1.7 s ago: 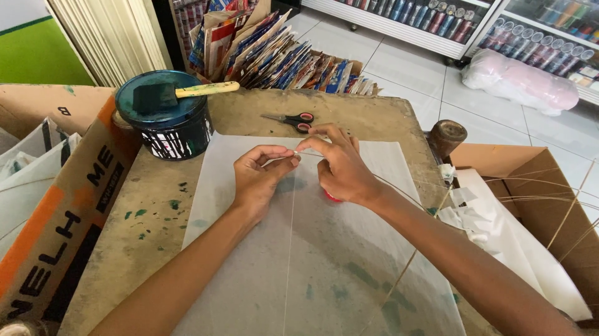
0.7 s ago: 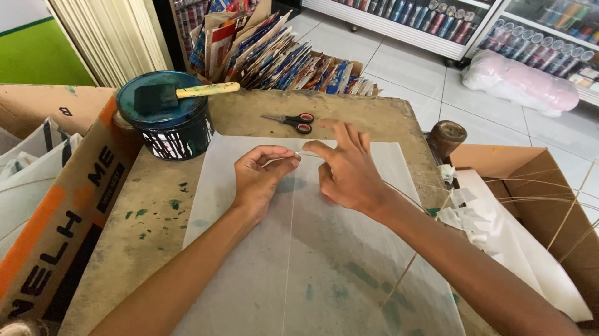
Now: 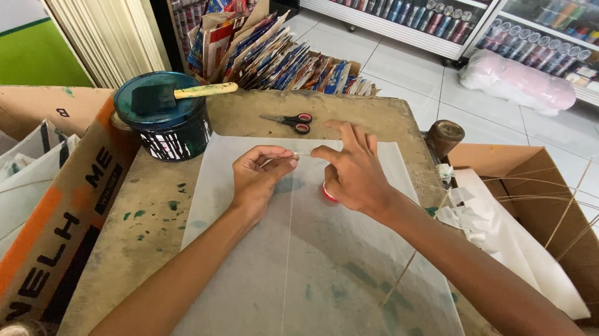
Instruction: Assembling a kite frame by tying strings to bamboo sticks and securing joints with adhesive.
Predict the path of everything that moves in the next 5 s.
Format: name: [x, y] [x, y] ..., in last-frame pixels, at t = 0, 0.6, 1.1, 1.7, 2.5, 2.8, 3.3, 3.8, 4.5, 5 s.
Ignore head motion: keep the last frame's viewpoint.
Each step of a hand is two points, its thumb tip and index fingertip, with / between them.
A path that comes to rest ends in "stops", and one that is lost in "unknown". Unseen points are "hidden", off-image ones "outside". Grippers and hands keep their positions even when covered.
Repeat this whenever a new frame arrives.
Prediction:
right hand: [337, 167]/[314, 159] [338, 173]/[315, 157] [330, 177]/[303, 161] [330, 179]/[308, 163] [348, 182]/[329, 178] [358, 198]/[336, 194] [362, 194]/[340, 187] [335, 174]/[308, 152] [335, 174]/[311, 155] [331, 173]/[303, 154]

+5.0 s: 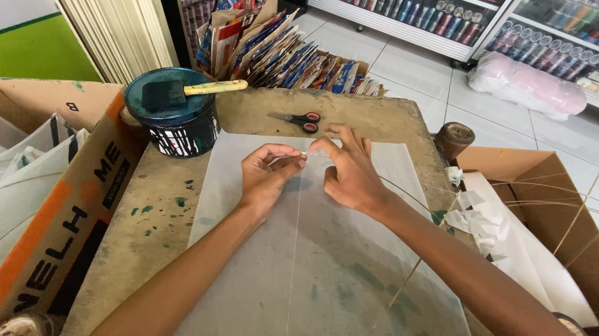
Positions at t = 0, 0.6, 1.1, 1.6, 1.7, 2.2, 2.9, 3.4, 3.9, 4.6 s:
right hand: [339, 174]/[311, 154] [341, 170]/[312, 152] [344, 174]/[322, 157] [340, 174]/[320, 158] [339, 175]/[320, 159] [338, 175]/[316, 151] [331, 184]/[308, 154] [321, 190]/[311, 149] [317, 189]/[309, 151] [361, 203]/[346, 156]

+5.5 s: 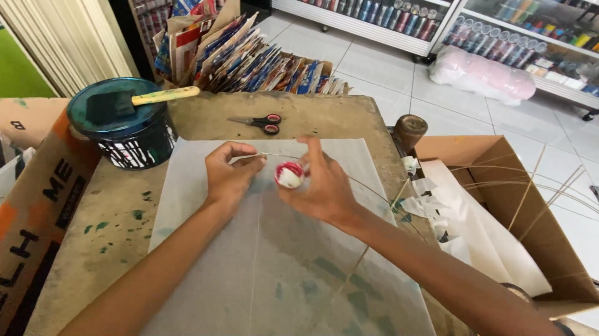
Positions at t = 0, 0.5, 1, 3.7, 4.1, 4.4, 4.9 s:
bamboo kite frame with string: [369, 247] [375, 231] [379, 223] [310, 148] [302, 175] [311, 204] [301, 214]
red bottle cap with white glue: [289, 175] [304, 118] stops
left hand: [264, 160]/[253, 150] [264, 158]/[254, 146] [264, 156]/[253, 145] [218, 26]/[229, 47] [244, 94]/[251, 91] [245, 123]/[249, 128] [244, 148]/[243, 153]
right hand: [279, 190]/[298, 142] [293, 130]/[310, 89] [308, 125]/[319, 94] unknown

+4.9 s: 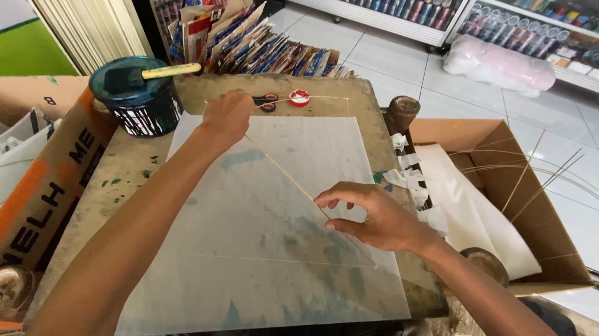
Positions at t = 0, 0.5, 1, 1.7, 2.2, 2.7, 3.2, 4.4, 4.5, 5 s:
bamboo kite frame with string: [285, 174] [292, 193] [291, 195] [292, 197] [296, 201] [305, 209] [305, 217] stops
left hand: [242, 119]/[240, 123] [249, 133]/[247, 140] [250, 134]/[251, 139] [251, 137]/[254, 139] [251, 139]/[251, 146] [242, 151]/[255, 141] [241, 162]/[257, 147] [237, 163]/[254, 152] stops
right hand: [329, 224]/[314, 205] [332, 244]/[319, 225] [332, 246]/[320, 230] [335, 247]/[322, 231] [339, 246]/[329, 234] [346, 252]/[337, 237] [346, 263]/[338, 249] stops

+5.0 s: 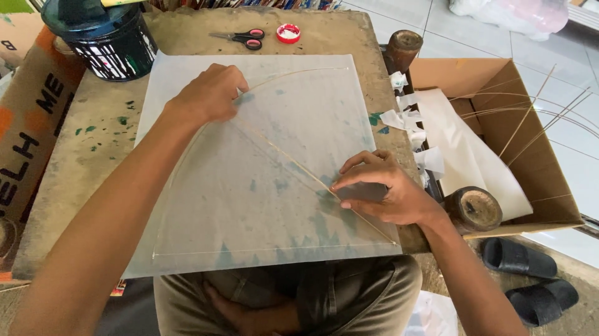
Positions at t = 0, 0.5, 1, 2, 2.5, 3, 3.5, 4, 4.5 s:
right hand: [339, 203]/[330, 189] [339, 206]/[330, 193] [339, 207]/[331, 193] [337, 211]/[329, 196] [336, 213]/[328, 197] [337, 214]/[329, 197] [336, 215]/[328, 198] [335, 214]/[327, 200] [335, 214]/[324, 202]

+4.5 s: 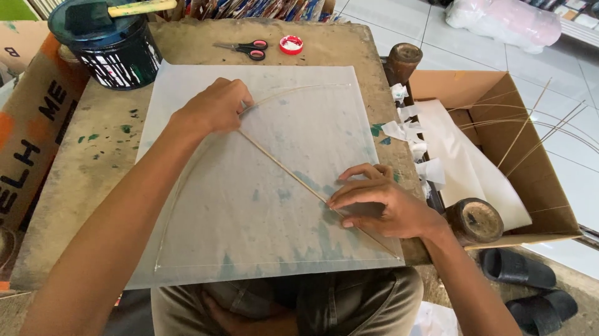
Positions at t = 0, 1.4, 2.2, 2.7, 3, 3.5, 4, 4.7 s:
left hand: [227, 123]/[249, 106] [251, 134]/[249, 111] [312, 192]/[315, 196] [319, 198]/[320, 204] [321, 203]/[326, 211] [352, 244]/[324, 217] [356, 249]/[351, 234] [355, 253]/[355, 237]
right hand: [339, 225]/[328, 212] [340, 221]/[327, 213] [341, 222]/[329, 215] [345, 223]/[335, 218] [354, 225]/[342, 221] [364, 233]/[352, 226] [382, 237]/[366, 230] [394, 251]/[378, 226]

